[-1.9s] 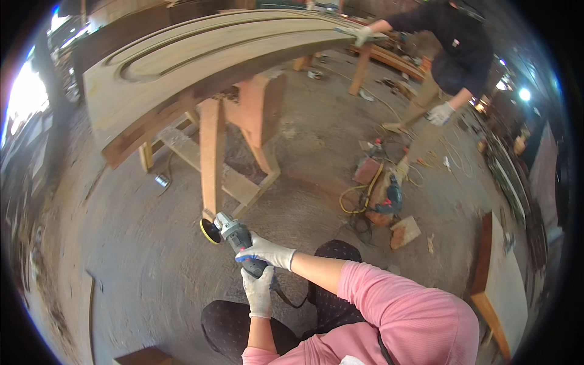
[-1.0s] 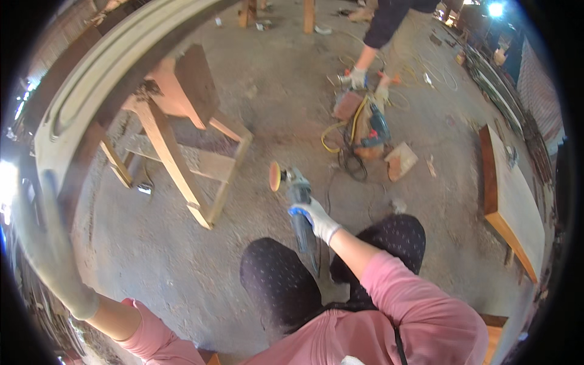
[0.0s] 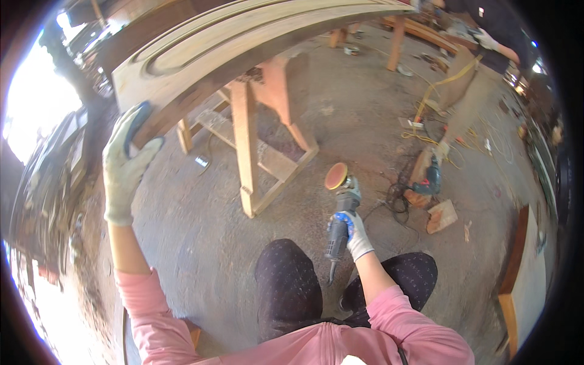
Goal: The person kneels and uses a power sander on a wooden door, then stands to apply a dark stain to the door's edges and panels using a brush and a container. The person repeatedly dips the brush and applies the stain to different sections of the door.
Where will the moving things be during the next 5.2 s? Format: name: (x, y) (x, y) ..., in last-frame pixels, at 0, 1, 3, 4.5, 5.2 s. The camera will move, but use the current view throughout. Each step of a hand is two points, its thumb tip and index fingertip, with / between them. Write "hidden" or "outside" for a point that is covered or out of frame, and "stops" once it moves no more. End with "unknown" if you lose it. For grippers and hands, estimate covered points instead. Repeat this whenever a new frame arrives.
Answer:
angle grinder with sanding disc: (344, 208) (392, 168) (401, 323) (408, 314) (408, 314)
left hand: (151, 134)/(142, 108) (165, 152)/(162, 96) unknown
right hand: (337, 214)/(337, 213) (389, 162)/(379, 164) (402, 316)/(398, 321) (509, 173)/(507, 178) (497, 179)/(495, 188)

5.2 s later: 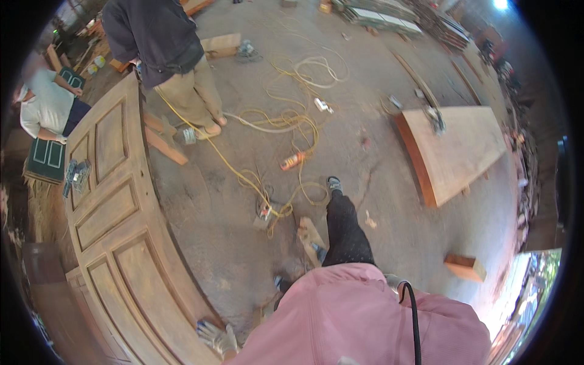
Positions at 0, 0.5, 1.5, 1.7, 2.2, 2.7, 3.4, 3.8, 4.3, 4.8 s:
crusty round stain container: hidden (200, 73) (200, 73) (200, 73) (203, 71) (218, 32) (283, 22) (308, 25) (350, 86) (408, 177)
small flat metal applicator: hidden hidden hidden hidden hidden (218, 28) (277, 3) (300, 24) (340, 70) hidden
left hand: (224, 322)/(199, 319) (281, 232)/(271, 234) (224, 54)/(223, 61) (232, 58)/(226, 68) (248, 45)/(246, 57) (219, 39)/(220, 43) (301, 18)/(283, 27) (322, 24)/(314, 37) (380, 85)/(359, 100) (418, 180)/(399, 191)
right hand: (379, 278)/(379, 278) (342, 93)/(341, 90) (240, 44)/(241, 45) (217, 56)/(218, 58) (204, 69)/(205, 71) (210, 31)/(210, 37) (268, 2)/(268, 5) (297, 23)/(297, 25) (327, 65)/(329, 70) (395, 163)/(393, 170)

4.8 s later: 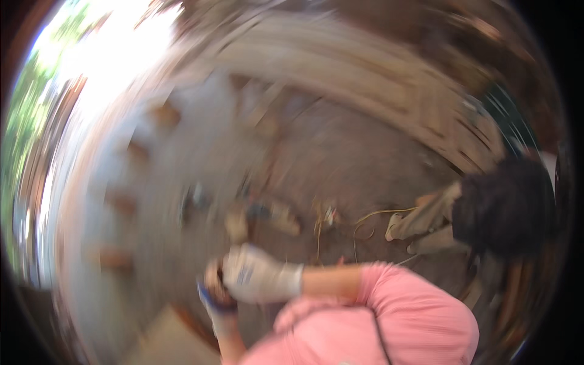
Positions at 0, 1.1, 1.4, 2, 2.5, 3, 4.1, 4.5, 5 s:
crusty round stain container: (217, 278) (204, 288) (170, 248) (90, 157) (101, 122) (145, 56) (196, 44) (213, 37) (222, 43)
small flat metal applicator: hidden hidden hidden hidden hidden (142, 51) (164, 67) (175, 54) (190, 67)
left hand: (204, 281)/(220, 262) (199, 272)/(217, 262) (157, 218)/(177, 224) (86, 148)/(93, 143) (98, 118)/(109, 116) (140, 54)/(149, 53) (202, 38)/(203, 46) (220, 33)/(218, 40) (222, 40)/(223, 45)
right hand: (242, 282)/(240, 275) (213, 300)/(214, 304) (158, 269)/(162, 273) (84, 162)/(83, 162) (101, 128)/(102, 127) (144, 51)/(145, 52) (160, 69)/(163, 69) (171, 55)/(174, 54) (185, 69)/(189, 69)

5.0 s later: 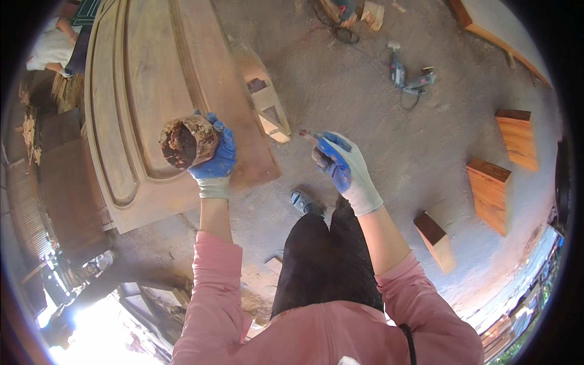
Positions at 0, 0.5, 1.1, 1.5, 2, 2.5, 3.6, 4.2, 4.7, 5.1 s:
crusty round stain container: (189, 141) (180, 133) (180, 123) (179, 116) (180, 115) (179, 114) (175, 118) stops
small flat metal applicator: (309, 135) (259, 116) (253, 124) (253, 134) (249, 111) (256, 135) (261, 130) (256, 120) (252, 110) (252, 137)
left hand: (181, 139)/(193, 114) (184, 121)/(196, 98) (189, 114)/(200, 90) (187, 110)/(199, 86) (188, 108)/(199, 86) (187, 107)/(200, 84) (182, 110)/(193, 88) (185, 108)/(198, 86) (181, 111)/(193, 88) unknown
right hand: (324, 139)/(315, 138) (274, 120)/(268, 116) (264, 135)/(261, 126) (265, 148)/(263, 138) (262, 122)/(258, 114) (269, 147)/(267, 137) (275, 141)/(270, 133) (267, 128)/(263, 121) (265, 124)/(261, 115) (268, 148)/(262, 138)

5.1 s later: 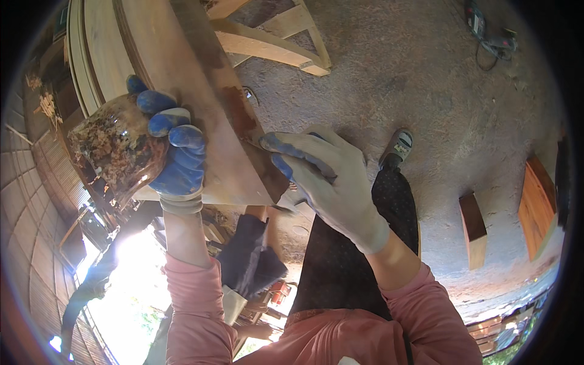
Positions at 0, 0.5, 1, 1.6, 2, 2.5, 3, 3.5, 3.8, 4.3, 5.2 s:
small flat metal applicator: (255, 141) (256, 121) (249, 107) (247, 113) (250, 96) (257, 114) (255, 113) (260, 155) (269, 159) (259, 159) (276, 178)
right hand: (286, 161)/(275, 141) (281, 141)/(276, 119) (278, 126)/(265, 103) (273, 137)/(266, 117) (278, 126)/(269, 102) (283, 141)/(271, 116) (291, 146)/(278, 128) (289, 188)/(278, 160) (296, 185)/(281, 156) (292, 190)/(280, 165) (304, 173)/(296, 184)

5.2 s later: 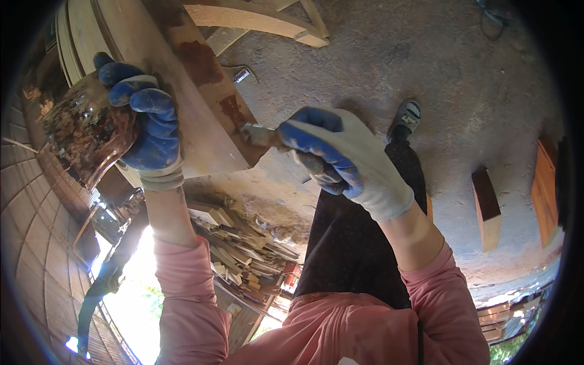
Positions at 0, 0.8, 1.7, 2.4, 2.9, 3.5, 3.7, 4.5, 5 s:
crusty round stain container: (90, 130) (90, 130) (87, 129) (84, 133) stops
small flat metal applicator: (261, 136) (247, 135) (242, 127) (242, 121) (234, 117) (238, 122) (252, 136) (242, 142) (262, 155)
left hand: (100, 84)/(98, 63) (98, 85)/(96, 61) (97, 87)/(95, 63) (94, 90)/(93, 60) (93, 89)/(91, 64) (92, 84)/(87, 72) stops
right hand: (292, 127)/(286, 143) (286, 159)/(272, 134) (284, 152)/(265, 123) (284, 158)/(269, 129) (286, 138)/(258, 112) (287, 146)/(268, 123) (291, 155)/(270, 134) (288, 176)/(269, 143) (297, 171)/(277, 143)

